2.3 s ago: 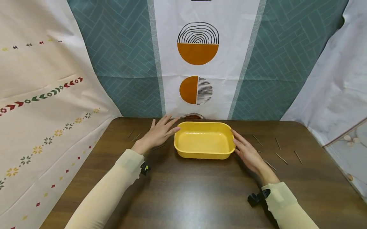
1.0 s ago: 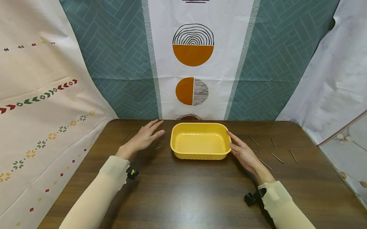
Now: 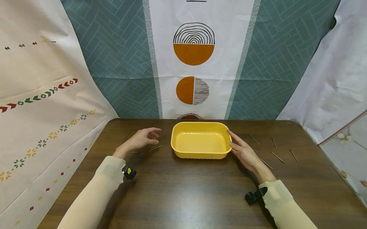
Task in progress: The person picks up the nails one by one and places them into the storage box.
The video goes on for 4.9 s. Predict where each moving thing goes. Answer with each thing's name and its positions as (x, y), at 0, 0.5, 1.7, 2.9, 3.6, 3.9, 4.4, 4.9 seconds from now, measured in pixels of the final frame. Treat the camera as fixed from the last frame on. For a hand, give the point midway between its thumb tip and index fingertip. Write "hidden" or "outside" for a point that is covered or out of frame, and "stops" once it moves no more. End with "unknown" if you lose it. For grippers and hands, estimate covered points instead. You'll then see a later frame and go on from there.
thin metal nail: (156, 148) (156, 148) (157, 147) (157, 138) (167, 131) (172, 130) (182, 128) (188, 128)
left hand: (158, 136) (156, 141) (157, 147) (156, 137) (168, 128) (173, 126) (182, 124) (187, 124)

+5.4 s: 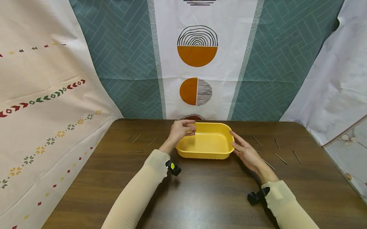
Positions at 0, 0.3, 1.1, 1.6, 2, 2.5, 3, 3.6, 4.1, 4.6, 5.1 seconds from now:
thin metal nail: (194, 130) (196, 132) (198, 139) stops
left hand: (193, 125) (195, 128) (198, 137) (197, 139) (196, 140) (197, 138) (197, 127) (184, 121) (172, 117) (159, 117) (155, 124)

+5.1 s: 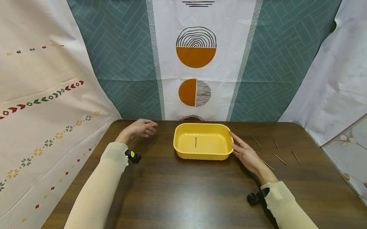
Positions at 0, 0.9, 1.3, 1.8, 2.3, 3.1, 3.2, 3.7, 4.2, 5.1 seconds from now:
thin metal nail: (152, 143) (152, 143) (152, 143) (153, 142) (154, 140) (157, 136) (158, 135) (162, 132) (167, 129) (178, 129)
left hand: (154, 125) (151, 133) (152, 138) (154, 141) (153, 137) (156, 133) (156, 132) (161, 128) (166, 126) (178, 125)

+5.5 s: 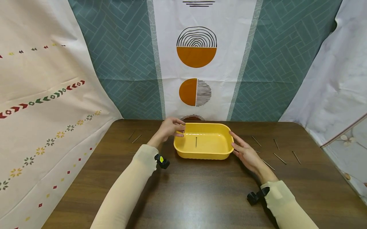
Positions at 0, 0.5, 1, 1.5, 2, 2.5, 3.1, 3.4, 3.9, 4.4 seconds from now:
thin metal nail: (184, 130) (190, 132) (194, 135) (195, 138) (194, 140) stops
left hand: (184, 126) (189, 128) (193, 131) (195, 134) (195, 137) (194, 138) (194, 136) (197, 133) (194, 123) (181, 120)

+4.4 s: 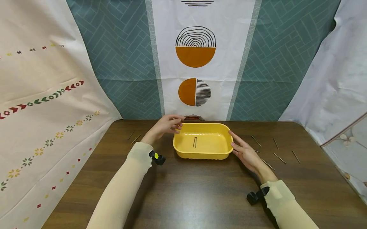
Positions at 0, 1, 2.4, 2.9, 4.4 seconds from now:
left hand: (181, 120) (152, 123) (139, 144) (138, 150) (138, 154)

